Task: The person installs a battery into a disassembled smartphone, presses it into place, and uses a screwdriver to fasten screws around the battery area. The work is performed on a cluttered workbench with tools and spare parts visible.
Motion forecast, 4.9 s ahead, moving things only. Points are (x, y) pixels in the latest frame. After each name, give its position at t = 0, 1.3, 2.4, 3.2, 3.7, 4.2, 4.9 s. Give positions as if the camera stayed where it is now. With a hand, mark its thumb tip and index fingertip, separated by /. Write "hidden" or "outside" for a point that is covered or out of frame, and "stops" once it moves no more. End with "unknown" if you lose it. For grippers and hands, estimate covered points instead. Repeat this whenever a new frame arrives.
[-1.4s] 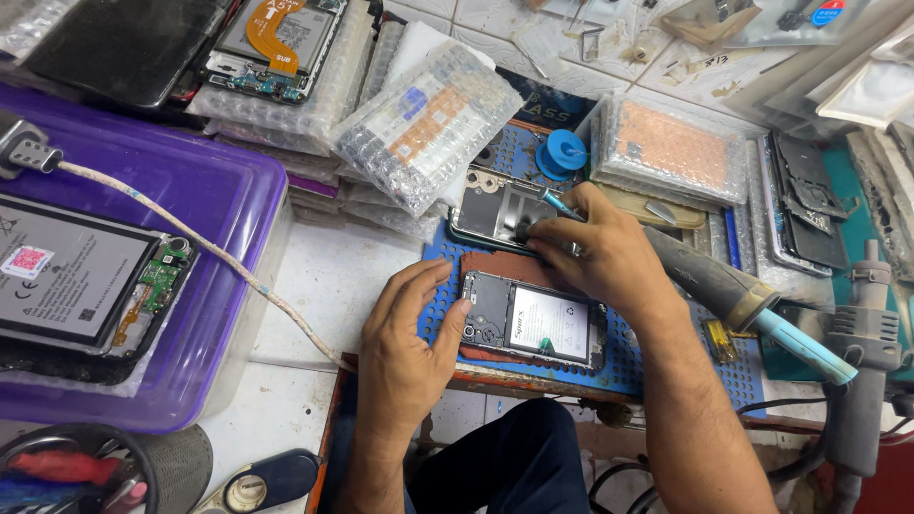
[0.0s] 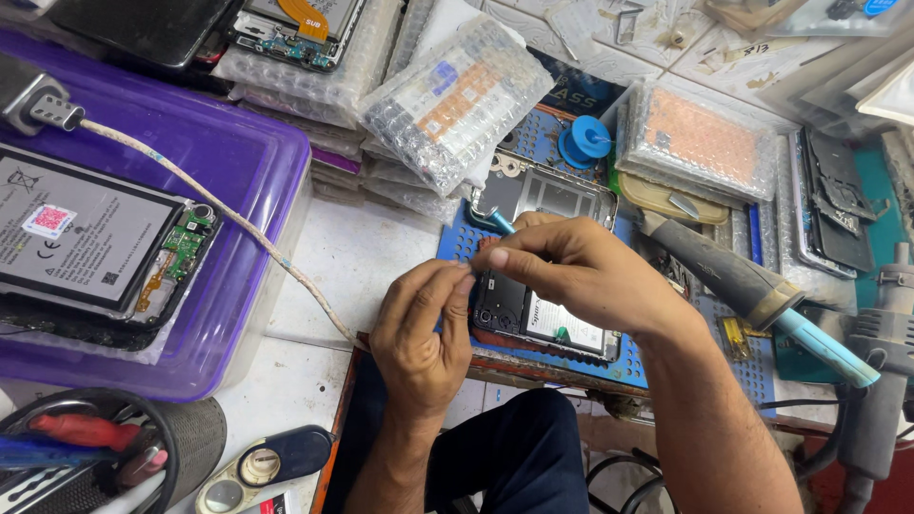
blue precision screwdriver: (503, 224) (545, 258) (538, 224) (529, 226) (525, 220) (521, 221) (518, 227)
left hand: (468, 279)/(462, 264) (488, 287)/(471, 280) (522, 319)/(458, 238) (514, 315)/(463, 237) stops
right hand: (503, 262)/(485, 257) (524, 271)/(588, 230) (533, 242)/(572, 194) (513, 239)/(552, 194) (511, 237)/(559, 188) (513, 242)/(557, 189) (512, 248)/(550, 194)

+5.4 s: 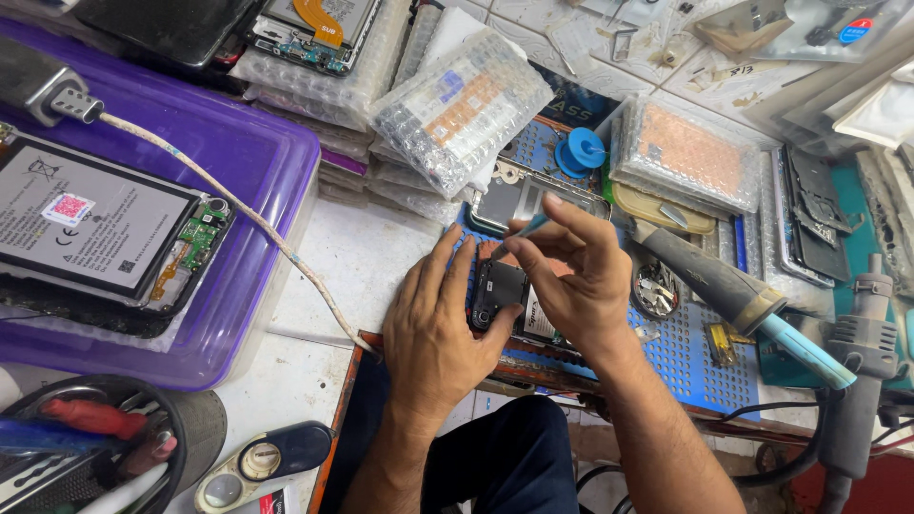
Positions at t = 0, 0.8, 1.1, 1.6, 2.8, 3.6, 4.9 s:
blue precision screwdriver: (526, 233) (633, 183) (575, 191) (563, 189) (586, 245) (555, 276) (522, 294)
left hand: (513, 311)/(468, 240) (515, 312)/(467, 242) (516, 311)/(466, 243) (516, 313)/(468, 245) (491, 295)/(478, 280) (490, 303)/(477, 291) (490, 344)/(490, 319)
right hand: (512, 249)/(552, 196) (613, 200)/(630, 155) (554, 229)/(549, 212) (552, 222)/(555, 214) (569, 267)/(662, 212) (535, 290)/(608, 252) (509, 314)/(551, 268)

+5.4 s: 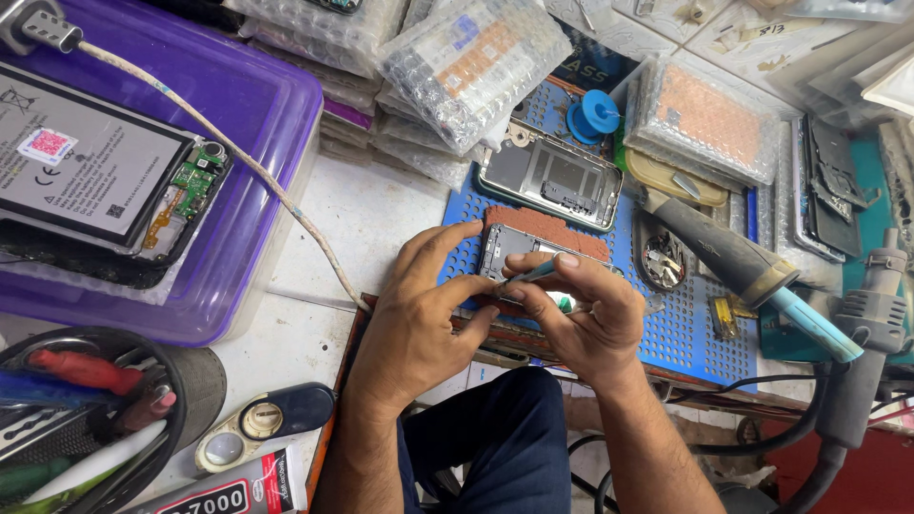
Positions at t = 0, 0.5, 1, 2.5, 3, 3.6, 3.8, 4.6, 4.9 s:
blue precision screwdriver: (531, 274) (533, 267) (544, 273) (556, 334) (595, 440) (627, 421) (675, 372) (767, 339) (665, 294)
small black plastic phone cover piece: (568, 198) (568, 198) (568, 198) (568, 198) (568, 198) (569, 196) (597, 213) (579, 265) (606, 291)
left hand: (492, 310)/(491, 290) (483, 302)/(480, 289) (483, 300)/(481, 287) (482, 303)/(488, 284) (583, 200)/(593, 168) (580, 197)/(579, 183) (614, 231)/(607, 214) (598, 277)/(584, 263) (648, 312)/(635, 291)
right hand: (517, 295)/(559, 254) (525, 291)/(573, 253) (523, 286)/(578, 245) (527, 337)/(610, 343) (580, 445)/(630, 421) (617, 425)/(668, 394) (669, 385)/(699, 336) (762, 344)/(770, 320) (641, 296)/(639, 268)

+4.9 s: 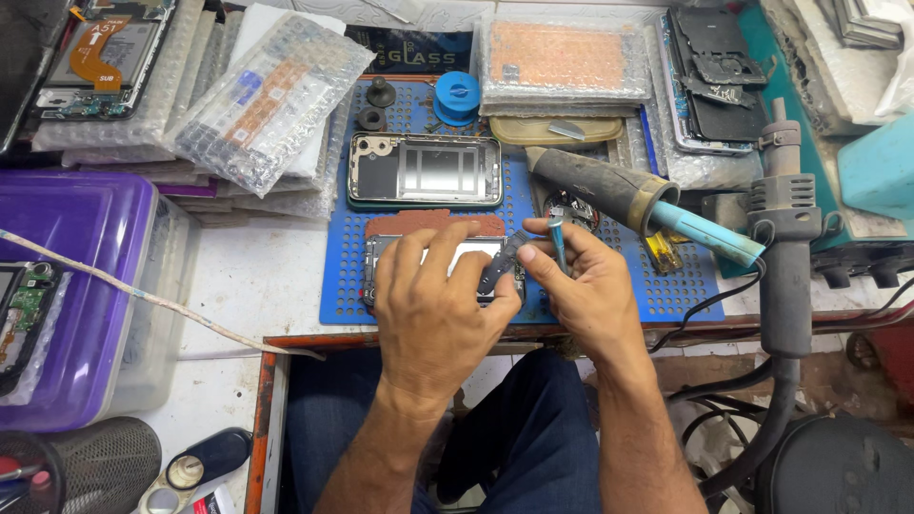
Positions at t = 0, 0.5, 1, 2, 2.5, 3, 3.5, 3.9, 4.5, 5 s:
blue precision screwdriver: (558, 246) (561, 234) (577, 244) (553, 233) (545, 231) (546, 231) (546, 238) (545, 239) (575, 238) (600, 267)
left hand: (505, 276)/(481, 261) (515, 311)/(502, 266) (496, 294)/(457, 246) (503, 309)/(502, 295) (503, 306)/(502, 294) (507, 312)/(506, 298) (508, 309)/(508, 298) (508, 312)/(507, 296) (510, 305)/(512, 270) (499, 283)/(515, 256)
right hand: (528, 258)/(529, 229) (527, 243)/(528, 225) (547, 256)/(557, 241) (518, 250)/(514, 233) (512, 252)/(513, 232) (512, 254)/(516, 233) (511, 255)/(516, 234) (514, 252)/(521, 242) (569, 256)/(558, 224) (604, 274)/(684, 244)

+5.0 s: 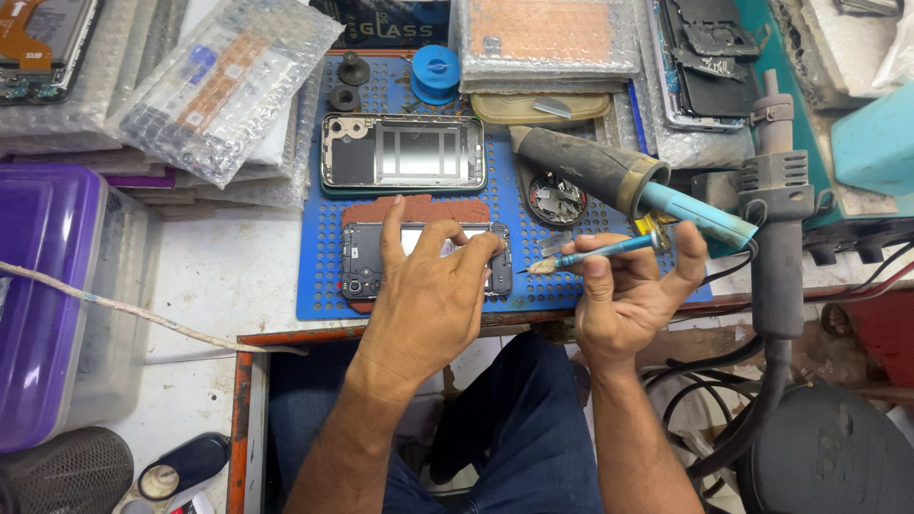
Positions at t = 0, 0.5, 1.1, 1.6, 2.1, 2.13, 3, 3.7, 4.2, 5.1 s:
blue precision screwdriver: (588, 254) (567, 254) (564, 250) (578, 252) (587, 252) (588, 251) (584, 264) (576, 269) (573, 272) (546, 278)
left hand: (483, 273)/(499, 244) (491, 295)/(501, 241) (488, 282)/(501, 253) (506, 289)/(503, 273) (509, 278)/(502, 266) (509, 276)/(503, 264) (510, 282)/(496, 232) (513, 288)/(504, 243) (511, 289)/(511, 250) (489, 272)/(506, 233)
right hand: (594, 261)/(676, 228) (566, 261)/(619, 231) (567, 255)/(617, 225) (585, 255)/(635, 228) (592, 255)/(649, 224) (595, 255)/(651, 226) (584, 268)/(646, 245) (575, 276)/(638, 254) (572, 281)/(631, 262) (541, 286)/(585, 266)

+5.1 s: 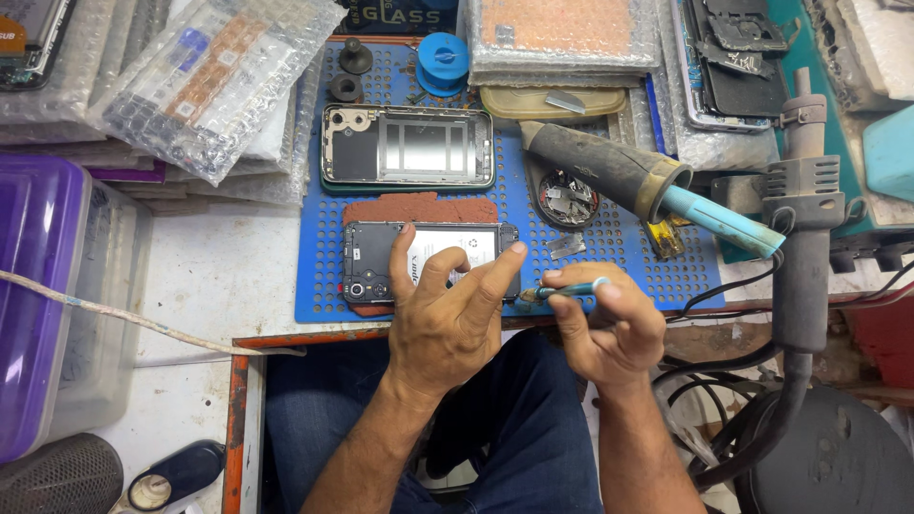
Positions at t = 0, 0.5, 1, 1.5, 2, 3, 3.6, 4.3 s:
blue precision screwdriver: (563, 291) (535, 285) (555, 289) (548, 280) (594, 265) (566, 286) (570, 213) (549, 220)
left hand: (500, 281)/(522, 243) (498, 285)/(516, 245) (501, 284)/(508, 246) (504, 280)/(508, 243) (513, 285)/(495, 250) (509, 286)/(465, 235) (536, 306)/(500, 259) (537, 309)/(503, 259)
right hand: (555, 297)/(607, 282) (533, 306)/(563, 275) (529, 294)/(595, 266) (533, 303)/(579, 265) (584, 274)/(666, 248) (554, 299)/(624, 282) (563, 221)/(625, 193) (545, 232)/(597, 199)

